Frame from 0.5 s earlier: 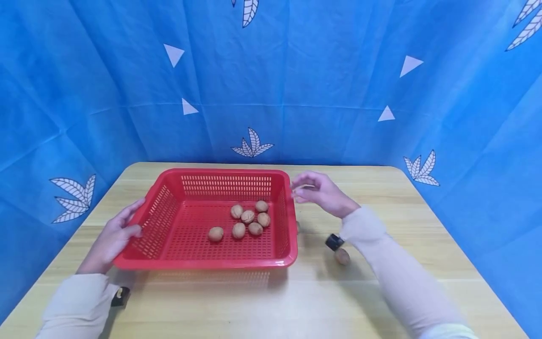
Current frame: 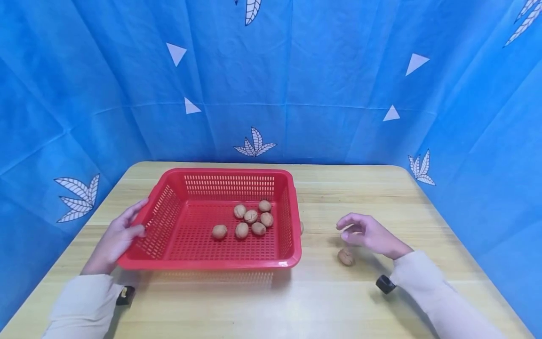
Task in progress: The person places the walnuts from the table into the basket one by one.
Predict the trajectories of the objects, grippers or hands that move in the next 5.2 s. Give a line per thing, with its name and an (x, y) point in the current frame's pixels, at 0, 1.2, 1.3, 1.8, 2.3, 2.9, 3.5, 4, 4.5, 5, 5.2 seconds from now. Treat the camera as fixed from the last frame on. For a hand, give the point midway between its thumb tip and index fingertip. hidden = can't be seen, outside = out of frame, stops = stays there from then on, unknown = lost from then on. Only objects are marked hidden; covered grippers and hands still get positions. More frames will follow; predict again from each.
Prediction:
light brown walnut: (346, 256) (343, 236) (340, 233) (330, 219) (318, 204) (285, 192) (257, 195) (246, 191) (234, 196) (229, 212) (228, 216)
right hand: (336, 234) (335, 237) (331, 233) (322, 220) (309, 206) (278, 192) (249, 195) (237, 190) (225, 196) (219, 214) (219, 217)

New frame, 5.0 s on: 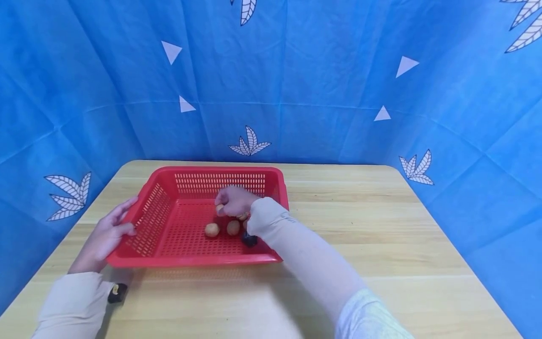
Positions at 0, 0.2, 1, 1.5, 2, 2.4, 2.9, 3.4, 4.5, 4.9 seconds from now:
light brown walnut: (221, 209) (220, 214) (226, 219) stops
light brown walnut: (294, 225) (294, 225) (294, 225) (294, 225) (294, 225) (294, 225) (295, 223) (297, 214) (294, 190) (282, 178)
right hand: (212, 211) (211, 215) (215, 205) (239, 177) (291, 184) (287, 215) (286, 228) (289, 217) (286, 191) (273, 179)

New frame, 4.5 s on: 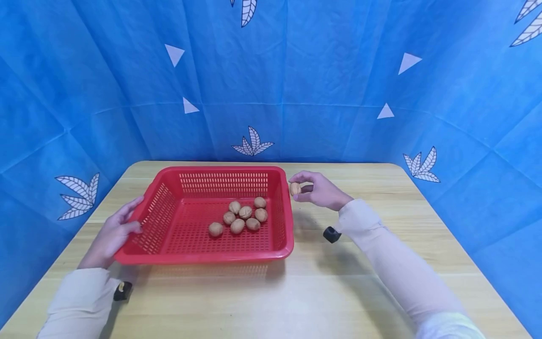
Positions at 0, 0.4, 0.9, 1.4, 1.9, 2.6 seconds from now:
light brown walnut: (295, 188) (282, 177) (263, 173) (249, 178) (242, 188) hidden
right hand: (288, 189) (275, 178) (254, 172) (241, 179) (234, 188) unknown

